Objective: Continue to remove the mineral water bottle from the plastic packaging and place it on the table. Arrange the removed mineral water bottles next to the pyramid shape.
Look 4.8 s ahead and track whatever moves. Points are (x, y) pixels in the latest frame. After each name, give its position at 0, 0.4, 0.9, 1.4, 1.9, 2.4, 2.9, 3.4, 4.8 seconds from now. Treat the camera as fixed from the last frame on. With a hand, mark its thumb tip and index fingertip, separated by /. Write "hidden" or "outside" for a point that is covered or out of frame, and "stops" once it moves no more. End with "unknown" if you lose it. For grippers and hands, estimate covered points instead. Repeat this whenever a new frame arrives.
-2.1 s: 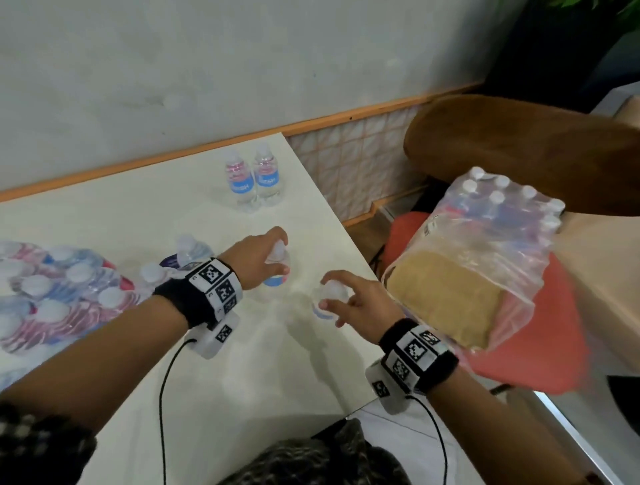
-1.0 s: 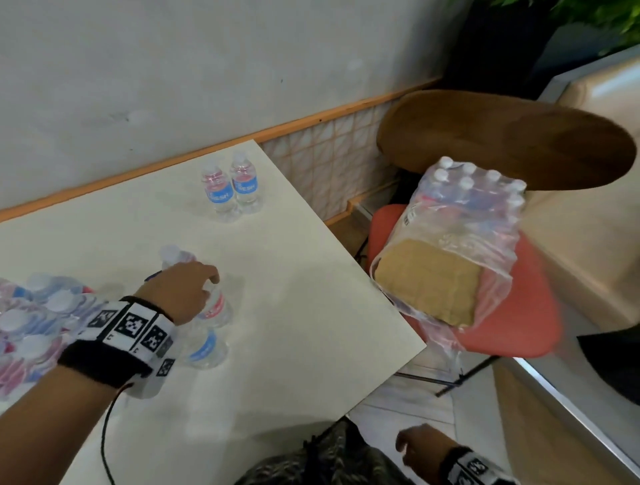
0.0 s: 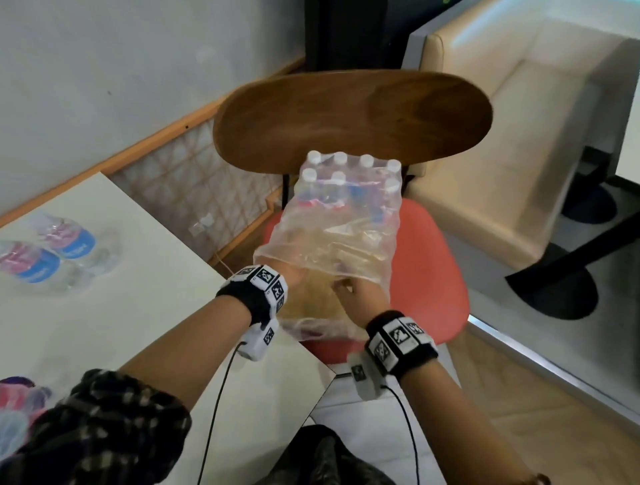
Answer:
small water bottle: hidden hidden (313, 241) (291, 268) (290, 270) (284, 277) (203, 369) (117, 454) outside
small water bottle: hidden hidden hidden hidden hidden (324, 241) (264, 324) (126, 415) (111, 424)
clear plastic packaging with cardboard base: (335, 245) (333, 239) (335, 242) (338, 243) (339, 242) (343, 243) (350, 249) stops
left hand: (303, 263)/(299, 254) (295, 263)/(289, 251) (312, 267)/(303, 250) (302, 268)/(299, 264) (305, 269)/(297, 254) (297, 280)/(284, 265) (204, 396)/(201, 360) outside/(101, 445) outside
right hand: (334, 279)/(331, 273) (339, 259)/(331, 231) (313, 246)/(317, 238) (321, 235)/(316, 213) (336, 230)/(322, 195) (313, 252)/(324, 242) (265, 326)/(267, 308) (119, 405)/(120, 380) (105, 406)/(103, 385)

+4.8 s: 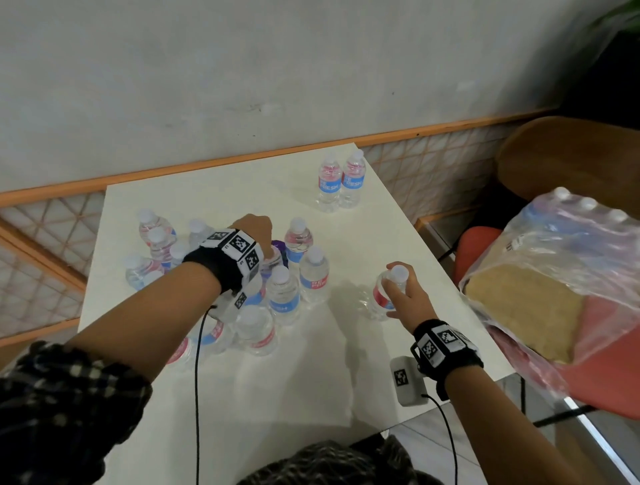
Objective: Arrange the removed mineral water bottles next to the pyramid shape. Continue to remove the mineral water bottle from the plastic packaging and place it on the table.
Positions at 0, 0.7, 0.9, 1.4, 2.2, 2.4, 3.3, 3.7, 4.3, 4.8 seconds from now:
small water bottle: (314, 275) (317, 280) (311, 280) (287, 269) stops
small water bottle: (298, 243) (298, 243) (298, 243) (298, 243) (272, 239) (260, 237) (253, 224) stops
small water bottle: (269, 262) hidden hidden hidden (256, 260) (256, 260) hidden hidden hidden hidden
small water bottle: (388, 292) (391, 292) (390, 292) (364, 295) (307, 309) (305, 309) (299, 312) (309, 317) hidden hidden
clear plastic packaging with cardboard base: (550, 285) (550, 285) (550, 285) (550, 285) (550, 285) (550, 285) (550, 285) (550, 285) (550, 285) (546, 267)
left hand: (266, 250)/(258, 248) (326, 263)/(318, 248) (315, 262)/(305, 252) (298, 238)/(280, 233) (266, 226)/(266, 221) (252, 219)/(256, 220) (298, 267)/(295, 258) (364, 265)/(363, 248) (506, 284)/(504, 277) (514, 235)/(510, 230)
right hand: (384, 280)/(388, 267) (383, 281)/(385, 270) (382, 282)/(383, 269) (356, 284)/(358, 271) (301, 321)/(308, 291) (298, 321)/(307, 291) (298, 333)/(299, 297) (352, 323)/(354, 297) (527, 278)/(533, 277) (564, 300)/(561, 288)

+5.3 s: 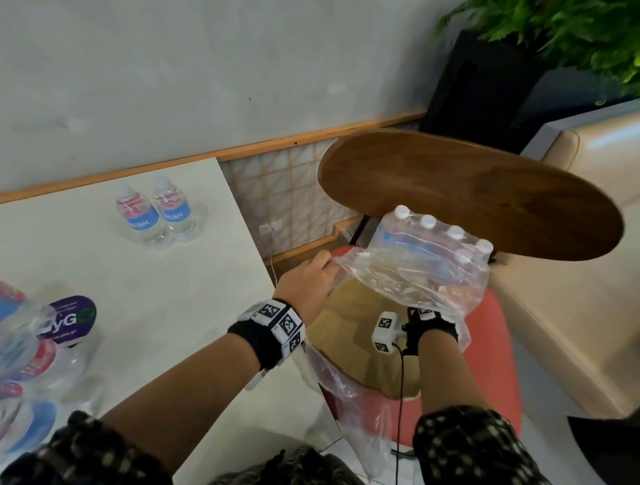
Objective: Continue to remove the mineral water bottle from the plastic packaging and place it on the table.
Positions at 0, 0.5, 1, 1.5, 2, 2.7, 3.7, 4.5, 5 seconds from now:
small water bottle: (460, 280) (351, 282) (361, 275) (370, 283) (354, 304) (283, 294) (27, 453) (41, 465) outside
small water bottle: hidden (450, 251) (450, 251) (445, 258) (400, 284) (367, 297) (106, 381) (92, 380) (92, 380)
clear plastic packaging with cardboard base: (398, 295) (405, 296) (401, 291) (405, 289) (403, 289) (394, 304) (371, 324) stops
left hand: (334, 286)/(336, 269) (369, 305)/(352, 263) (369, 288)/(357, 267) (376, 294)/(364, 271) (358, 329)/(351, 270) (300, 293)/(288, 273) (50, 454)/(77, 416) outside/(16, 358) outside
right hand: (398, 330)/(415, 294) (349, 306)/(353, 296) (403, 319)/(396, 292) (410, 305)/(414, 302) (358, 281)/(362, 294) (343, 284)/(359, 293) (109, 359)/(126, 340) outside/(79, 416) outside

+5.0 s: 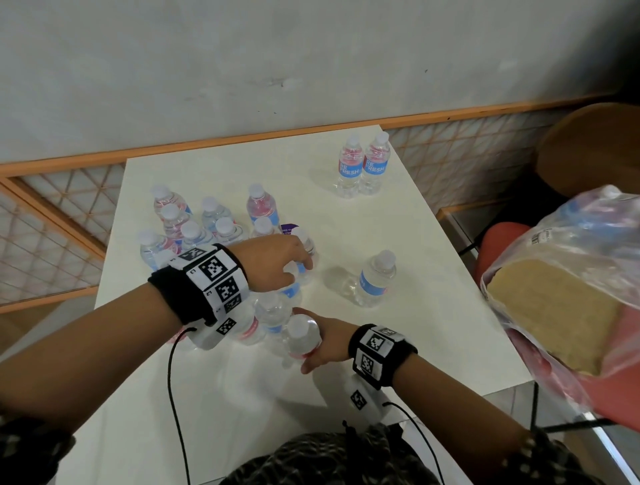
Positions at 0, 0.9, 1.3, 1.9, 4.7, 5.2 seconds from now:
small water bottle: (300, 337) (298, 313) (298, 313) (298, 313) hidden hidden
small water bottle: (374, 278) (374, 278) (331, 284) (324, 285) hidden hidden
small water bottle: (632, 220) (632, 220) (632, 220) (632, 220) (632, 220) (610, 239)
clear plastic packaging with cardboard base: (570, 295) (570, 295) (570, 295) (570, 295) (619, 261) (617, 264)
left hand: (290, 275)/(312, 267) (312, 238)/(318, 230) (291, 226)/(293, 227) (359, 220)/(343, 202) (567, 272)/(560, 250) (575, 284)/(565, 260)
right hand: (302, 373)/(285, 313) (386, 325)/(392, 298) (327, 309)/(332, 276) (407, 297)/(404, 282) (531, 266)/(521, 267) unknown

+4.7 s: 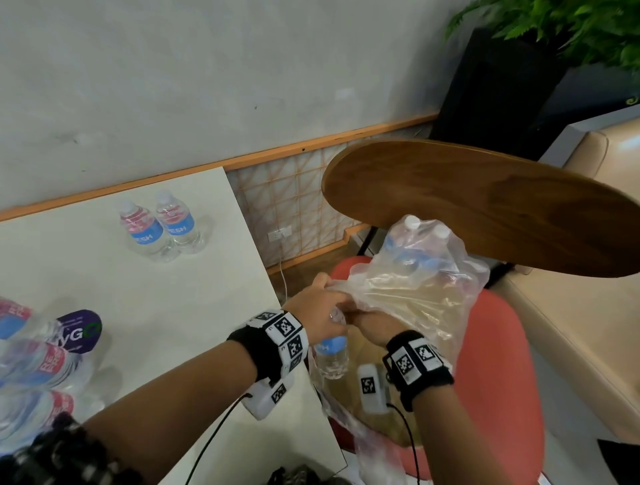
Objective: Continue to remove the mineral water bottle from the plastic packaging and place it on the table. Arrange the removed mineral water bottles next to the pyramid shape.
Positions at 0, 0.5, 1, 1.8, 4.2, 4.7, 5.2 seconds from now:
small water bottle: (331, 347) (336, 354) (330, 352) (141, 386) (74, 364) stops
small water bottle: (433, 252) (411, 278) (389, 305) (138, 427) hidden hidden hidden
small water bottle: (401, 240) (401, 240) (401, 240) (401, 240) hidden hidden (340, 341)
clear plastic packaging with cardboard base: (405, 310) (408, 312) (410, 314) (329, 385) (401, 314) (392, 324) (401, 328)
left hand: (355, 332)/(355, 303) (359, 348)/(359, 316) (336, 360)/(332, 317) (139, 391)/(124, 365) (324, 344)/(339, 351) (301, 344)/(324, 317) (319, 327)/(340, 292)

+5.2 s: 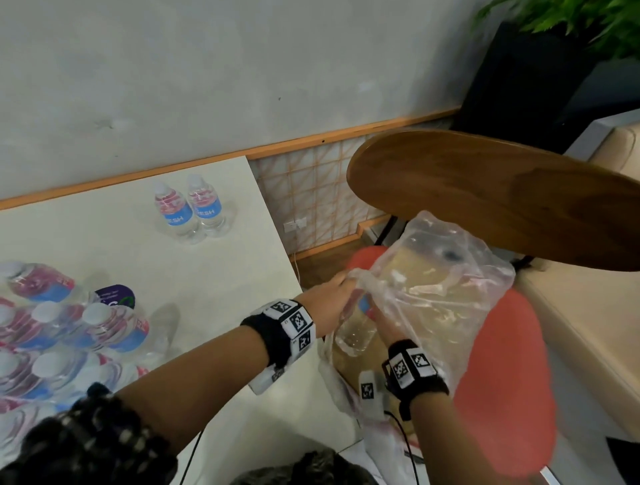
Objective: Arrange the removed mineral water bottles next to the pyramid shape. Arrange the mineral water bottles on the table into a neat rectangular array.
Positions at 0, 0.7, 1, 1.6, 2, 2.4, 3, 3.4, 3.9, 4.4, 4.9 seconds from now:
small water bottle: (118, 328) (118, 328) (118, 328) (118, 328) (118, 328) (118, 328) (153, 299) (152, 246) (146, 230) (152, 223) (152, 224)
small water bottle: (360, 322) (237, 361) (174, 348) (169, 354) (152, 372) (152, 372) (206, 309) (209, 294) (207, 292) stops
clear plastic packaging with cardboard base: (425, 305) (299, 365) stops
left hand: (342, 307)/(363, 275) (211, 312)/(259, 315) (172, 365)/(210, 310) (184, 358)/(198, 332) (110, 320)/(129, 293) (80, 319)/(95, 298) (129, 278)/(134, 269) (133, 225)/(131, 216) (134, 222)/(122, 212) (134, 214)/(128, 202) (140, 211)/(137, 191)
right hand: (365, 310)/(365, 308) (235, 385)/(237, 334) (163, 374)/(186, 320) (318, 360)/(336, 337) (264, 347)/(272, 324) (130, 385)/(140, 330) (219, 304)/(204, 286) (221, 291)/(203, 273) stops

